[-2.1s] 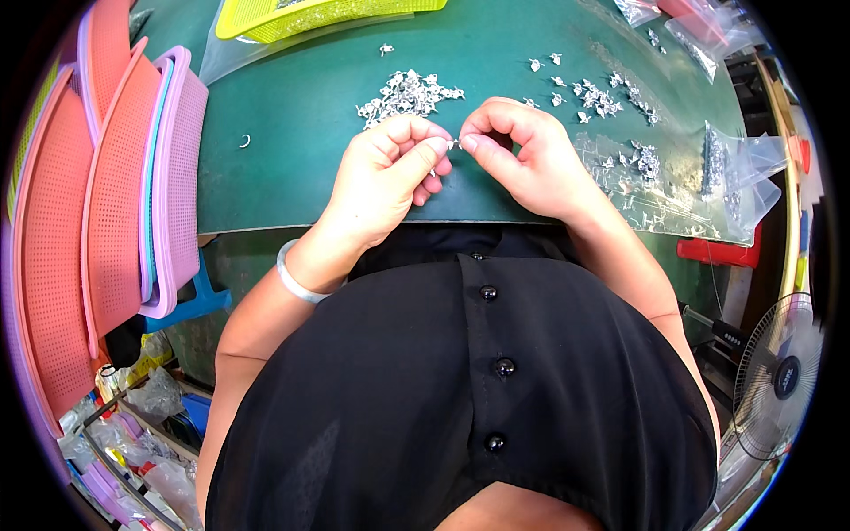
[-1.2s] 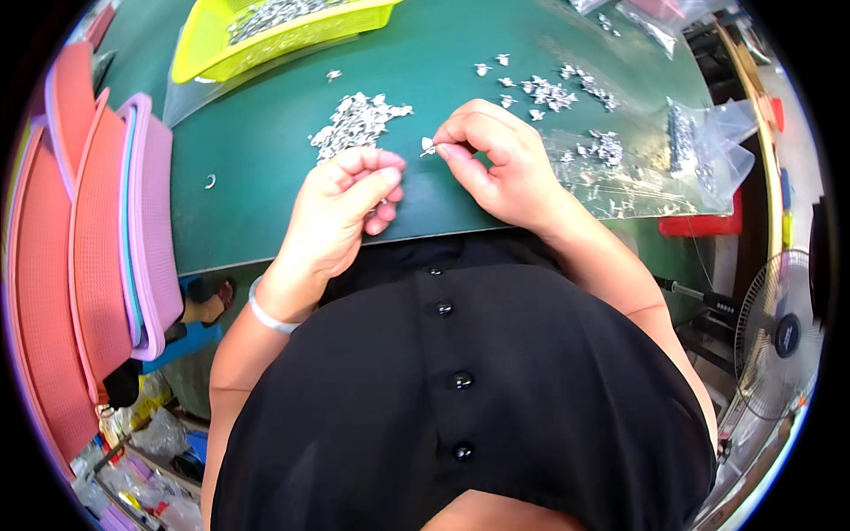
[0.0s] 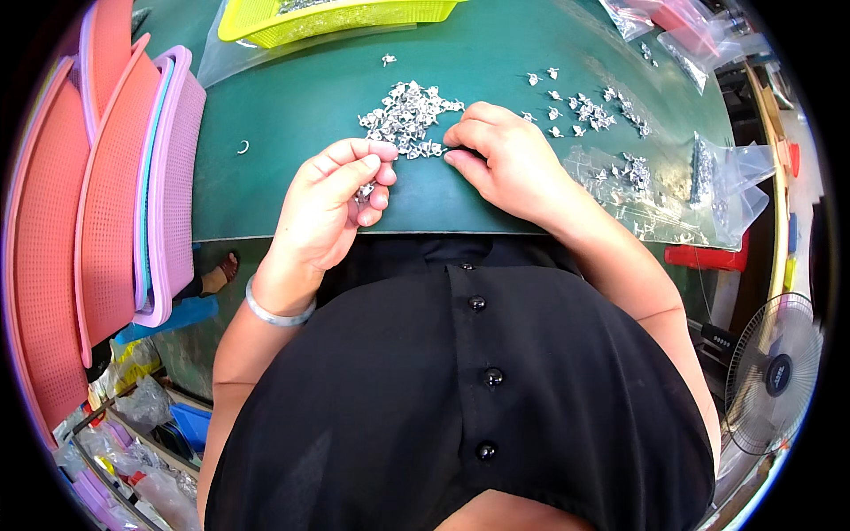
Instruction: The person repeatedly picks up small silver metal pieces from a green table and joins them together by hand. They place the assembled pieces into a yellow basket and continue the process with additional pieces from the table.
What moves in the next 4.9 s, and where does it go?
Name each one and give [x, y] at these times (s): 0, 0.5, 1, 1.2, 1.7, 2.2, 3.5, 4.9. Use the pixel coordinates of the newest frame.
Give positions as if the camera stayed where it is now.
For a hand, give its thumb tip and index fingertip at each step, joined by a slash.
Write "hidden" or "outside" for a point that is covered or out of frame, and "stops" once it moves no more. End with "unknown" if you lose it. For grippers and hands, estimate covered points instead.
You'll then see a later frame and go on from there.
small silver metal piece: [437, 150] [430, 151] [435, 153] [439, 161] [399, 162] hidden hidden hidden
small silver metal piece: hidden hidden hidden hidden hidden [434, 122] [439, 152] [387, 150]
handful of silver metal pieces: [364, 191] [400, 195] [405, 192] [400, 188] [388, 179] [386, 180] [410, 179] [380, 169]
left hand: [373, 157]/[393, 152] [418, 152]/[426, 162] [425, 153]/[429, 158] [427, 155]/[432, 154] [388, 152]/[403, 150] [395, 147]/[406, 148] [424, 141]/[431, 146] [374, 137]/[393, 140]
right hand: [457, 155]/[455, 143] [450, 160]/[452, 151] [455, 158]/[454, 151] [456, 159]/[455, 153] [454, 138]/[451, 130] [443, 125]/[448, 120] [456, 159]/[459, 148] [457, 143]/[452, 136]

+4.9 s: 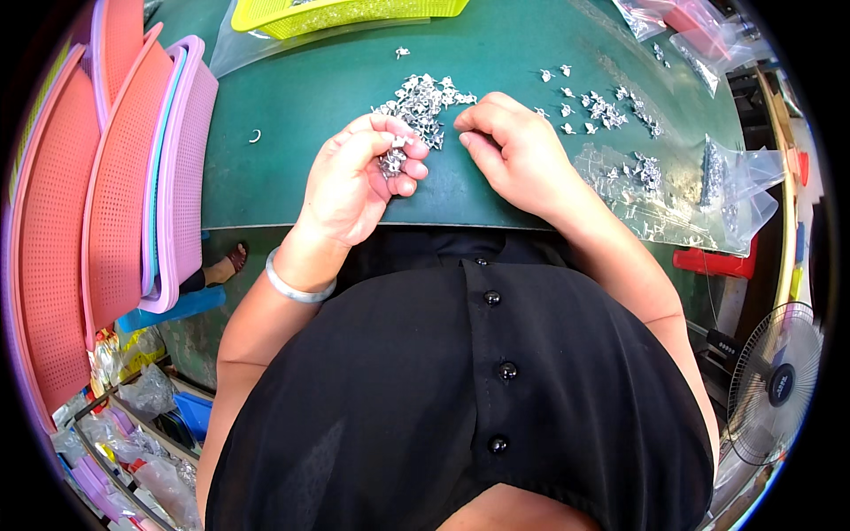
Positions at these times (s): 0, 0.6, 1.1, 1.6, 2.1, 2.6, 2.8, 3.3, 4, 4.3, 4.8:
small silver metal piece: hidden [439, 147] [435, 144] [442, 137] [446, 147] [390, 141] hidden hidden hidden hidden hidden
handful of silver metal pieces: [392, 161] [384, 171] [394, 181] [405, 183] [407, 184] [382, 156] [379, 158] [392, 176] [395, 178] stops
left hand: [386, 128]/[405, 131] [393, 139]/[411, 133] [415, 139]/[420, 143] [428, 137]/[434, 148] [430, 139]/[434, 144] [379, 129]/[395, 127] [373, 128]/[387, 129] [414, 132]/[417, 145] [425, 143]/[427, 156] [423, 142]/[426, 161] [410, 133]/[420, 153]
right hand: [469, 136]/[465, 130] [453, 144]/[452, 138] [453, 144]/[454, 136] [458, 138]/[459, 138] [460, 147]/[461, 143] [449, 147]/[452, 138] [441, 157]/[449, 149] [450, 152]/[453, 142] [455, 157]/[459, 147] [453, 156]/[458, 151] [438, 144]/[439, 155]

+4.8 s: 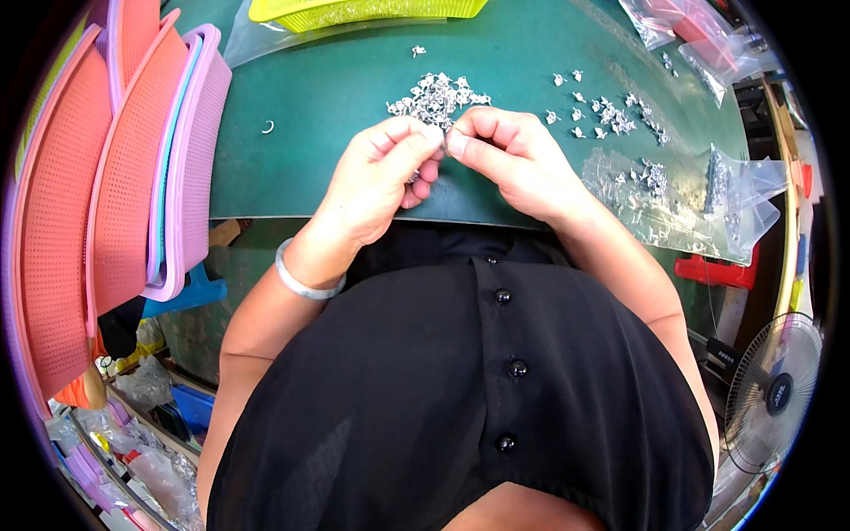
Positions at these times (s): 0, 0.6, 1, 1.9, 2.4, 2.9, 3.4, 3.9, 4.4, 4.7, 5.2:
small silver metal piece: hidden [424, 149] [424, 149] hidden hidden [423, 149] [447, 165] [445, 173] [451, 167] [470, 151] [484, 145]
handful of silver metal pieces: [413, 177] [384, 165] [396, 176] [409, 186] [417, 191] [374, 165] [379, 167] [383, 169] [410, 179] [419, 178] [432, 177]
left hand: [426, 130]/[435, 150] [388, 126]/[396, 140] [419, 137]/[417, 147] [447, 153]/[451, 160] [434, 149]/[440, 153] [375, 129]/[391, 131] [424, 148]/[429, 146] [422, 164]/[423, 160] [440, 177]/[434, 170] [458, 162]/[455, 162] [466, 146]/[469, 168]
right hand: [454, 141]/[453, 153] [461, 158]/[456, 147] [471, 159]/[470, 150] [477, 154]/[477, 148] [465, 153]/[467, 145] [433, 158]/[437, 143] [461, 160]/[459, 153] [460, 180]/[461, 170] [469, 175]/[471, 168] [485, 164]/[492, 153] [497, 148]/[503, 141]

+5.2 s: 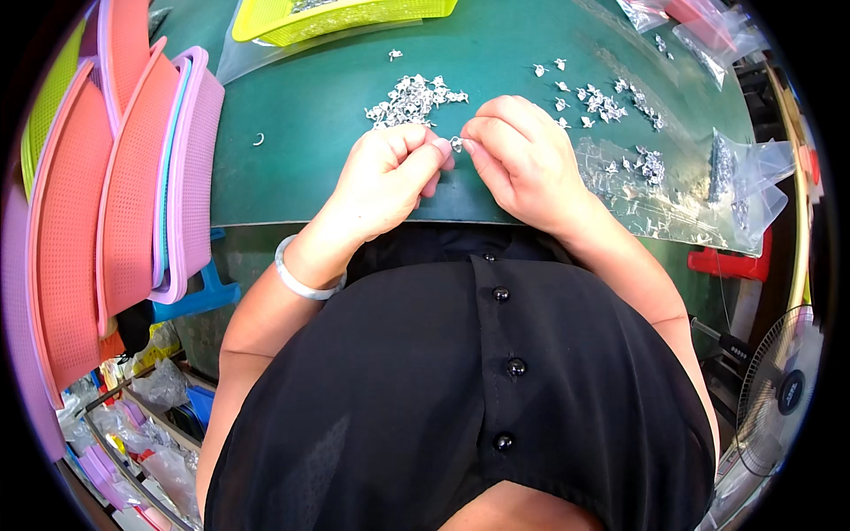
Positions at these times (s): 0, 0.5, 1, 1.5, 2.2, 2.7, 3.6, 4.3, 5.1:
handful of silver metal pieces: [412, 178] [425, 177] outside hidden hidden hidden hidden hidden hidden
pile of silver metal pieces: [413, 101] [413, 101] [413, 101] [397, 127] [459, 130] [469, 119] stops
left hand: [442, 145]/[448, 167] [448, 129]/[459, 150] outside outside [429, 156]/[443, 119] [437, 157]/[441, 127] [465, 143]/[468, 146] stops
right hand: [472, 145]/[476, 138] [476, 141]/[481, 133] [451, 99]/[442, 75] [409, 148]/[394, 118] [521, 135]/[510, 122] [509, 146]/[510, 140] [494, 150]/[499, 142] [496, 130]/[490, 132] [498, 128]/[491, 136]

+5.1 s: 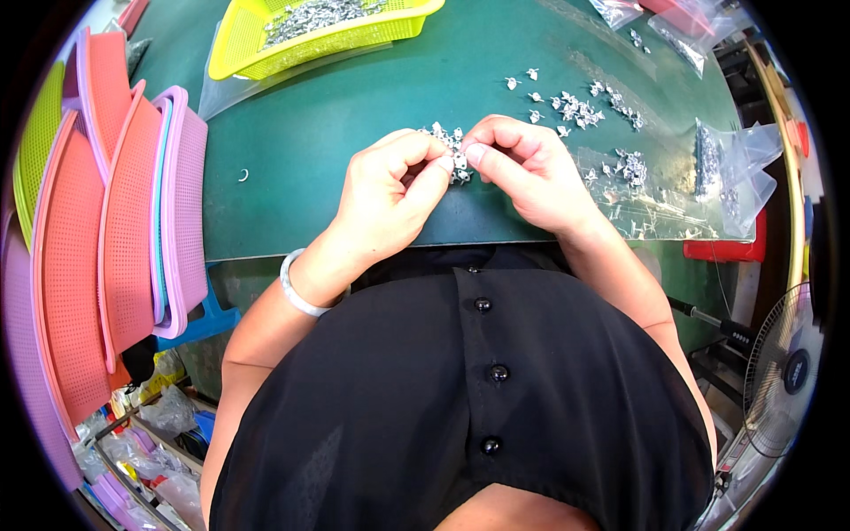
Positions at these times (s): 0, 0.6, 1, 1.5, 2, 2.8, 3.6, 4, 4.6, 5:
small silver metal piece: [460, 159] [406, 165] hidden hidden hidden hidden hidden hidden hidden hidden
small silver metal piece: hidden [461, 176] [462, 175] [458, 166] [460, 173] [429, 179] hidden hidden hidden hidden
small silver metal piece: hidden hidden hidden hidden hidden hidden [471, 160] [458, 162] [457, 166] [453, 167]
left hand: [441, 164]/[443, 167] [391, 161]/[387, 173] [428, 176]/[435, 172] [446, 164]/[450, 171] [443, 171]/[458, 165] [421, 160]/[437, 167] [431, 168]/[439, 164] [447, 161]/[452, 162] [441, 157]/[453, 158] [437, 159]/[451, 161]
right hand: [470, 150]/[464, 157] [478, 182]/[480, 175] [480, 183]/[482, 178] [475, 172]/[474, 166] [478, 173]/[478, 165] [487, 145]/[485, 134] [483, 163]/[484, 157] [479, 162]/[478, 155] [475, 167]/[478, 161] [474, 166]/[474, 155]

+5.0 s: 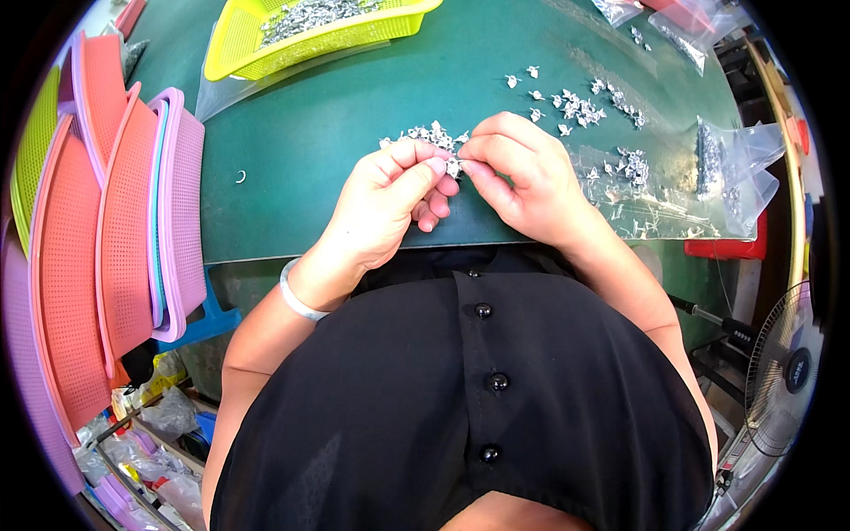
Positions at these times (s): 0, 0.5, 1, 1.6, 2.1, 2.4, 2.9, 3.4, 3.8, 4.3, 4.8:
small silver metal piece: [462, 137] [462, 137] [461, 140] [448, 165] [457, 160] [456, 160] [456, 165] [453, 168] hidden hidden hidden
handful of silver metal pieces: hidden [406, 200] [408, 192] [419, 192] [430, 193] [428, 191] [427, 195] [412, 190] [399, 187] [410, 214] [418, 212]
left hand: [437, 159]/[451, 161] [420, 165]/[435, 163] [417, 161]/[431, 161] [435, 147]/[447, 165] [441, 153]/[451, 166] [441, 152]/[455, 161] [440, 159]/[454, 163] [444, 169]/[452, 148] [392, 159]/[409, 162] [428, 181]/[436, 179] [437, 175]/[446, 181]
right hand: [474, 165]/[474, 155] [484, 144]/[478, 130] [479, 142]/[481, 138] [469, 164]/[464, 152] [475, 159]/[472, 153] [473, 157]/[472, 156] [473, 160]/[473, 159] [473, 175]/[475, 167] [478, 174]/[475, 160] [478, 177]/[480, 169] [473, 172]/[479, 165]

